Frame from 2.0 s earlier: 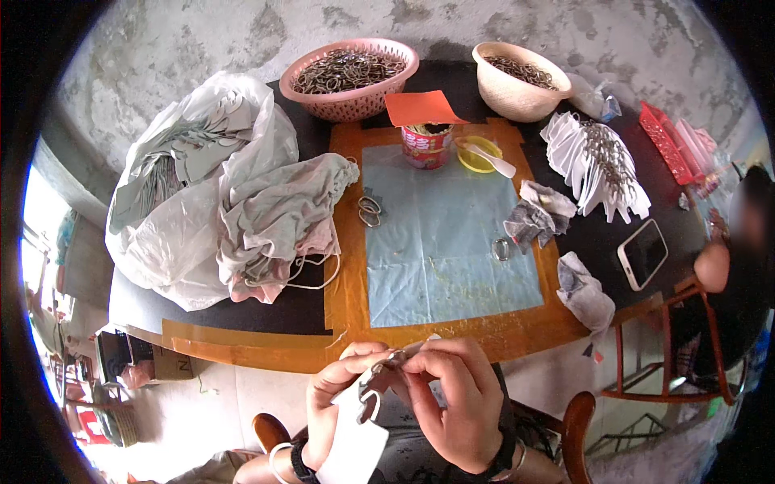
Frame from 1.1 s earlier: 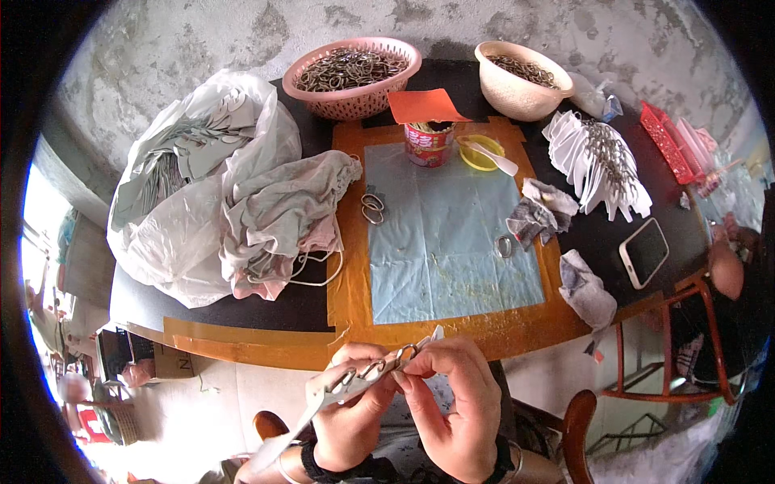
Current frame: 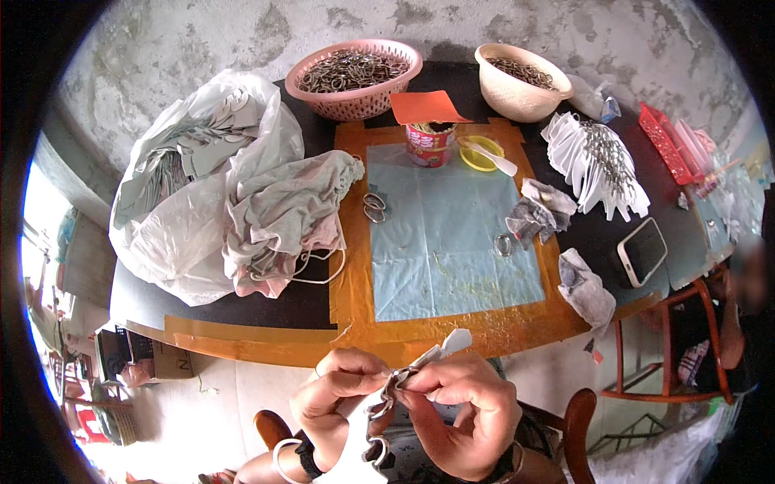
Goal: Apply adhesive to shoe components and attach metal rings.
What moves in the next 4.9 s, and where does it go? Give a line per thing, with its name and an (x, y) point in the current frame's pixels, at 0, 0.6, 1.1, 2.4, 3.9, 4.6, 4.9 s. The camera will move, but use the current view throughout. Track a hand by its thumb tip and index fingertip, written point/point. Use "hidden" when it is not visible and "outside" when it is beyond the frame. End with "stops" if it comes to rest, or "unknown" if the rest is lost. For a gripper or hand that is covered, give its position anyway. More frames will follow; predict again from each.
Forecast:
white shoe component with metal rings: (362, 417) (374, 411) (349, 384) (413, 452) (394, 456) (382, 436) (393, 452)
left hand: (400, 399)/(379, 383) (407, 404)/(389, 374) (378, 385)/(375, 374) (414, 454)/(412, 445) (393, 437)/(391, 439) (390, 434)/(361, 422) (415, 449)/(377, 444)
right hand: (409, 385)/(440, 388) (432, 407)/(435, 397) (419, 423)/(423, 416) (453, 437)/(450, 414) (431, 434)/(438, 417) (437, 423)/(445, 420) (438, 424)/(447, 425)

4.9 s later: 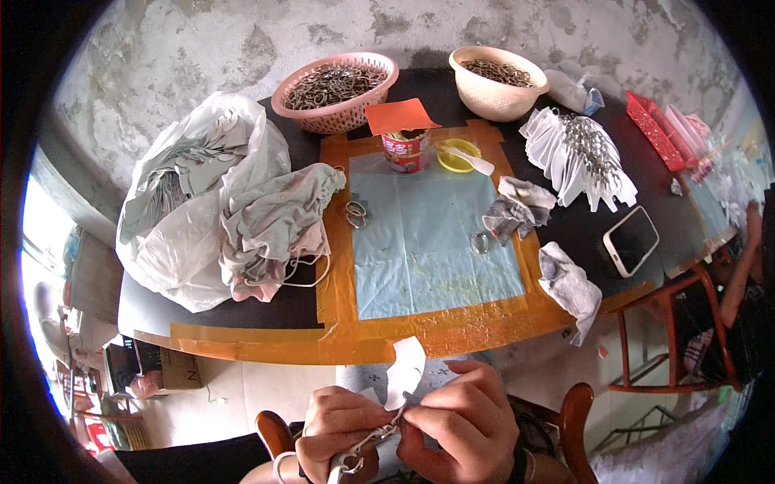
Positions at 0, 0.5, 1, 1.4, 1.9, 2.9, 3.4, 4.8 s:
white shoe component with metal rings: (368, 439) (361, 426) (355, 399) (361, 419) (385, 467) (341, 401) (347, 393) (343, 386)
left hand: (392, 439)/(356, 432) (374, 419)/(375, 411) (374, 396)/(365, 391) (382, 410)/(373, 406) (406, 448)/(397, 440) (366, 399)/(374, 398) (381, 406)/(381, 399) (366, 388)/(377, 396)
right hand: (412, 413)/(415, 413) (418, 419)/(416, 408) (426, 408)/(427, 381) (416, 425)/(419, 412) (425, 438)/(431, 420) (403, 432)/(397, 427) (409, 442)/(408, 432) (403, 443)/(393, 432)

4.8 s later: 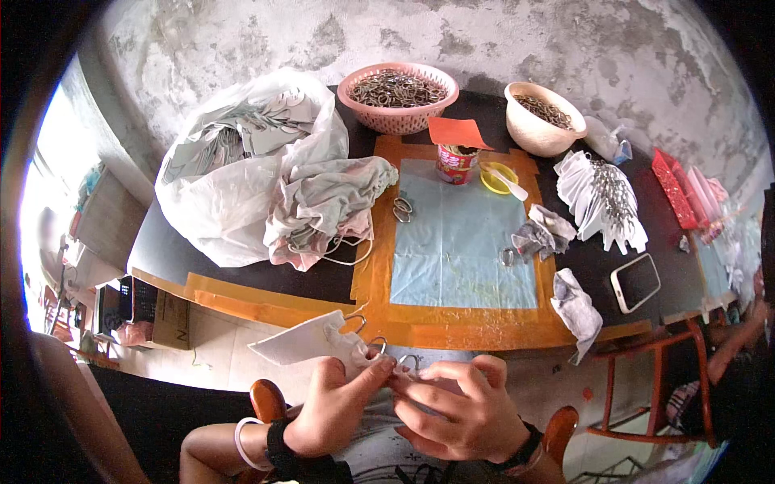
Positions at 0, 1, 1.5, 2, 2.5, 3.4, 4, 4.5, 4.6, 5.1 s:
white shoe component with metal rings: (366, 359) (366, 430) (380, 424) (361, 442) (384, 431) (382, 409) (391, 399) (415, 388) (400, 385) (367, 353)
left hand: (387, 365)/(393, 376) (390, 416)/(390, 394) (390, 409)/(384, 416) (394, 432)/(376, 420) (402, 437)/(397, 411) (412, 417)/(412, 408) (423, 412)/(426, 399) (438, 402)/(438, 393) (425, 394)/(424, 383) (392, 354)/(395, 348)
right hand: (411, 423)/(407, 408) (411, 406)/(410, 403) (421, 412)/(431, 406) (426, 412)/(427, 402) (437, 405)/(444, 394) (438, 424)/(440, 407) (460, 416)/(456, 407) (500, 392)/(485, 393) (526, 380)/(507, 383) (633, 393)/(623, 391)

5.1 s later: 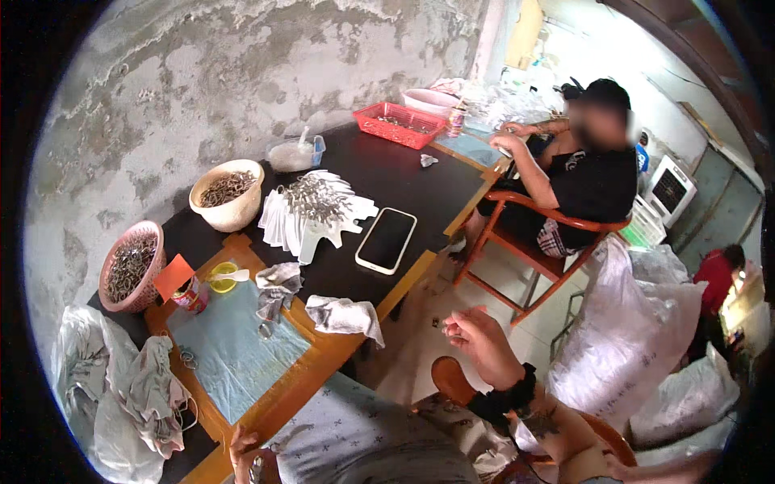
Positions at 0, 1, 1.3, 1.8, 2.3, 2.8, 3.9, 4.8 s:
white shoe component with metal rings: (256, 465) (262, 471) (264, 468) (261, 465) (313, 455) (339, 464) (348, 467) (335, 462)
left hand: (268, 452)/(265, 448) (271, 452)/(266, 453) (271, 450)/(267, 451) (271, 452)/(266, 452) (335, 449)/(329, 450) (369, 462)/(362, 460) (360, 455)/(353, 455) (349, 449)/(341, 446)
right hand: (459, 315)/(450, 321) (458, 357)/(458, 355) (464, 364)/(467, 359) (467, 336)/(467, 326) (421, 416)/(411, 401) (390, 466)/(375, 444) (375, 453)/(375, 445) (370, 454)/(358, 442)

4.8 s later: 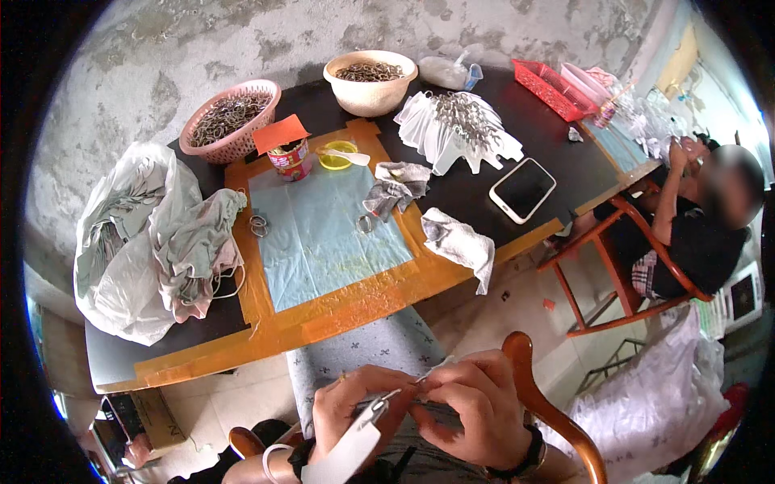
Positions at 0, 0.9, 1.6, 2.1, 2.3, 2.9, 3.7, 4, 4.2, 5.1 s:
white shoe component with metal rings: (383, 402) (367, 384) (357, 383) (327, 362) (332, 368) (359, 392) (351, 426) (354, 420) (347, 407) (336, 384)
left hand: (406, 392)/(398, 385) (406, 389)/(401, 384) (395, 385)/(388, 378) (360, 359)/(350, 354) (360, 363)/(345, 357) (388, 386)/(380, 388) (393, 420)/(375, 413) (398, 423)/(385, 410) (391, 413)/(379, 406) (368, 380)/(363, 378)
right hand: (424, 405)/(431, 391) (426, 421)/(417, 411) (423, 414)/(413, 400) (425, 406)/(407, 390) (433, 410)/(426, 397) (408, 390)/(420, 378) (419, 416)/(447, 382) (425, 416)/(447, 391) (419, 410)/(427, 378) (405, 403)/(406, 357)

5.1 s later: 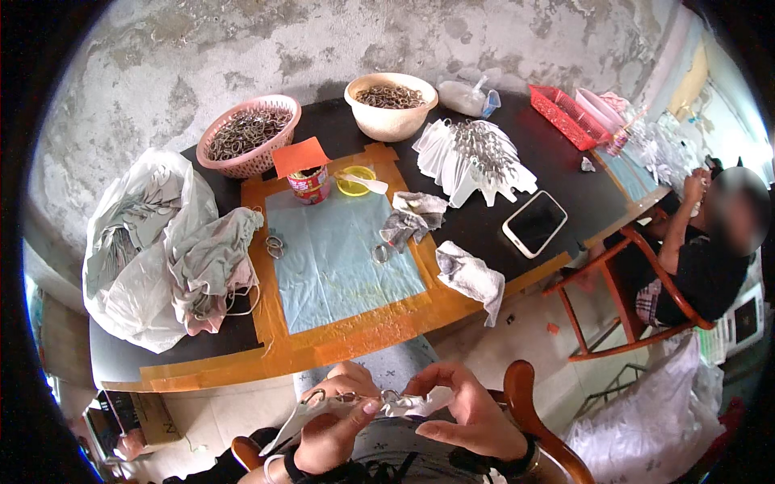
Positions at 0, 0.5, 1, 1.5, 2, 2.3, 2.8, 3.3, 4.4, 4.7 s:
white shoe component with metal rings: (349, 407) (359, 404) (392, 438) (406, 428) (388, 365) (372, 351) (362, 333) stops
left hand: (379, 405)/(375, 402) (391, 405)/(387, 404) (388, 428)/(416, 389) (406, 434)/(414, 413) (364, 362)/(373, 360) (337, 362)/(315, 330) (330, 362)/(330, 329) (352, 352)/(355, 338) (351, 344)/(344, 340) (350, 344)/(344, 339)
right hand: (413, 428)/(416, 384) (422, 403)/(420, 393) (453, 421)/(444, 407) (427, 426)/(423, 399) (407, 415)/(410, 366) (412, 370)/(416, 328) (407, 343)/(393, 320) (379, 351)/(373, 337) (378, 343)/(379, 336) (376, 348)/(371, 335)

